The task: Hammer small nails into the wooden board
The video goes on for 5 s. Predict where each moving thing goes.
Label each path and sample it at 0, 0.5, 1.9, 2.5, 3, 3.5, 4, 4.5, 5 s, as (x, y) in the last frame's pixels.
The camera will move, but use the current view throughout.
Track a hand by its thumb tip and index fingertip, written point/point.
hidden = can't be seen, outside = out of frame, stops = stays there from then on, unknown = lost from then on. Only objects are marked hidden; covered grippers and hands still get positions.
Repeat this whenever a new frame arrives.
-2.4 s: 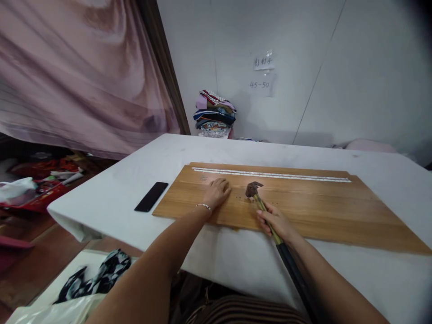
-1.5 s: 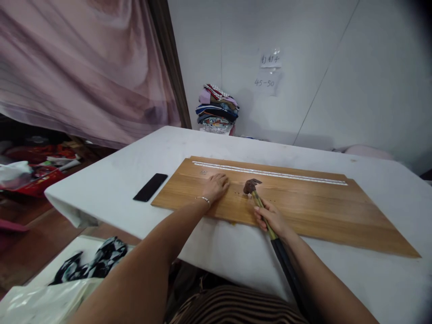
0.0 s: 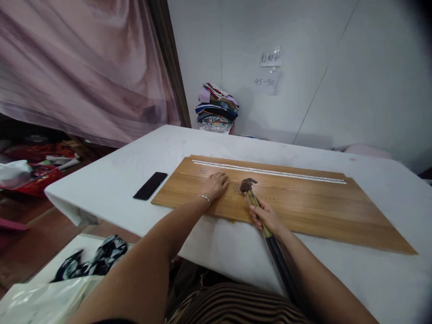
claw hammer with yellow and black handle: (268, 233) (267, 233) (277, 233) stops
right hand: (248, 206)/(248, 203) (248, 206)/(246, 199) (259, 203)/(257, 199) (261, 204)/(263, 206) (257, 207)/(261, 211) (258, 206)/(261, 208) stops

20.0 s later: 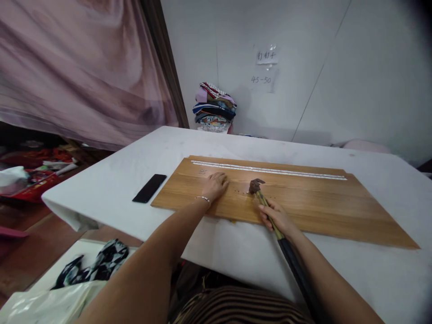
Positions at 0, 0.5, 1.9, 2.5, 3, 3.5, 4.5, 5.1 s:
left hand: (227, 181)/(228, 179) (227, 181)/(228, 179) (227, 181)/(228, 179) (228, 181)/(229, 178) (228, 182)/(229, 179) (228, 182)/(229, 177) (227, 182)/(228, 179) (237, 196)/(240, 189)
right hand: (258, 206)/(261, 208) (258, 206)/(262, 208) (260, 206)/(262, 207) (259, 206)/(263, 207) (267, 202)/(268, 203) (262, 205)/(263, 209) stops

